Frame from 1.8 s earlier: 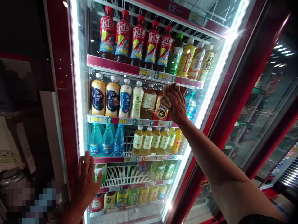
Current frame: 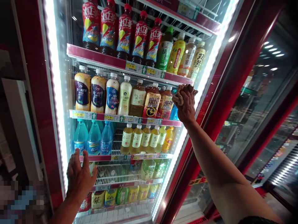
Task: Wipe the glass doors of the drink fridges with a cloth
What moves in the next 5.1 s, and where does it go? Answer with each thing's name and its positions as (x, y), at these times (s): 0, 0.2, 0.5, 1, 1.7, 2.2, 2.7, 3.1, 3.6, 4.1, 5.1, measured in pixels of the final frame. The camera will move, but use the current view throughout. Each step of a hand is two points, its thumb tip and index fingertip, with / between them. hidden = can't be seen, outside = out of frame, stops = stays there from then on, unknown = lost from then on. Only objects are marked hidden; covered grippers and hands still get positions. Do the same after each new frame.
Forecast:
brown cleaning cloth: (184, 94) (194, 90) (199, 88) (193, 88) (184, 86) (181, 80) (169, 82) (162, 81) (156, 79) (152, 73) (130, 79)
left hand: (95, 163)/(84, 151) (96, 163)/(85, 150) (97, 163)/(91, 150) (98, 162)/(92, 150) (98, 162)/(93, 150) (97, 163)/(92, 150) (94, 165)/(93, 152) (92, 168)/(92, 154) (90, 168)/(91, 154) (87, 166)/(89, 154) (90, 169)/(91, 154)
right hand: (177, 99)/(181, 87) (183, 97)/(190, 85) (188, 94)/(194, 83) (184, 93)/(188, 81) (176, 93)/(178, 81) (170, 90)/(174, 78) (162, 90)/(162, 78) (157, 88)/(157, 75) (149, 88)/(147, 76) (145, 84)/(144, 70) (127, 89)/(121, 77)

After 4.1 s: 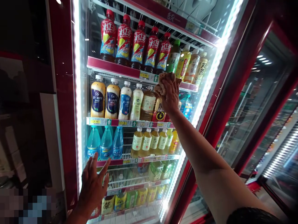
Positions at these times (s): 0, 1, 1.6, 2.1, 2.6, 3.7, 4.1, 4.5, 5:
brown cleaning cloth: (167, 83) (147, 88) (149, 77) (136, 83) (130, 81) (116, 79) (114, 77) (112, 74) (109, 72)
left hand: (105, 172)/(110, 160) (107, 174)/(110, 160) (100, 174)/(108, 161) (103, 175)/(108, 161) (103, 176)/(107, 162) (98, 178)/(107, 161) stops
right hand: (160, 92)/(159, 80) (144, 97)/(139, 86) (143, 87)/(141, 74) (132, 92)/(127, 81) (126, 91)/(120, 79) (112, 72)/(113, 71) unknown

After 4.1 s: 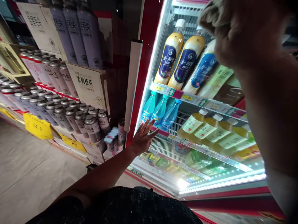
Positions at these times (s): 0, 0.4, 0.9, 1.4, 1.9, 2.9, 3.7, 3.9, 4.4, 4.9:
brown cleaning cloth: (229, 1) outside outside outside outside outside outside outside outside outside

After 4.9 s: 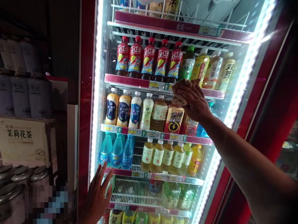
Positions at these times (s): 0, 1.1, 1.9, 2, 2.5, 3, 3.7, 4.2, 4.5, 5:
brown cleaning cloth: (183, 91) (222, 91) (238, 91) (240, 91) (235, 86) (225, 87) (209, 85) (196, 78) (182, 79) (166, 77)
left hand: (108, 182)/(114, 169) (120, 180)/(120, 166) (123, 179)/(120, 165) (123, 179)/(120, 166) (122, 179)/(119, 166) (123, 179)/(120, 166) (120, 181)/(119, 166) (122, 181)/(120, 167) (121, 181)/(119, 167) (107, 179)/(117, 166)
right hand: (181, 100)/(176, 89) (211, 101)/(213, 90) unknown

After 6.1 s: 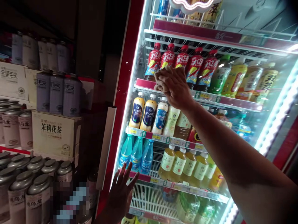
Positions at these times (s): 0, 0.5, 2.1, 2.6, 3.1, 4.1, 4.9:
brown cleaning cloth: (168, 79) (151, 80) hidden hidden (181, 71) (205, 72) (231, 84)
left hand: (128, 186)/(139, 173) (127, 186)/(138, 174) (134, 189)/(140, 171) (136, 189)/(141, 170) (135, 186)/(143, 170) (135, 186)/(140, 173) (139, 185)/(143, 172)
right hand: (162, 87)/(155, 76) (145, 88)/(137, 77) unknown

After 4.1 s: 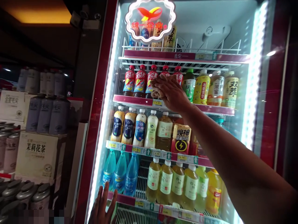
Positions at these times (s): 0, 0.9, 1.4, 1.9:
brown cleaning cloth: (162, 86) (187, 94) (205, 96) (232, 98)
left hand: (114, 211)/(117, 194) (117, 209)/(119, 192) (118, 210)/(119, 192) (123, 202)/(126, 187)
right hand: (156, 94)/(150, 85) (183, 101)/(177, 89) (202, 102)/(197, 90) (222, 108)/(216, 97)

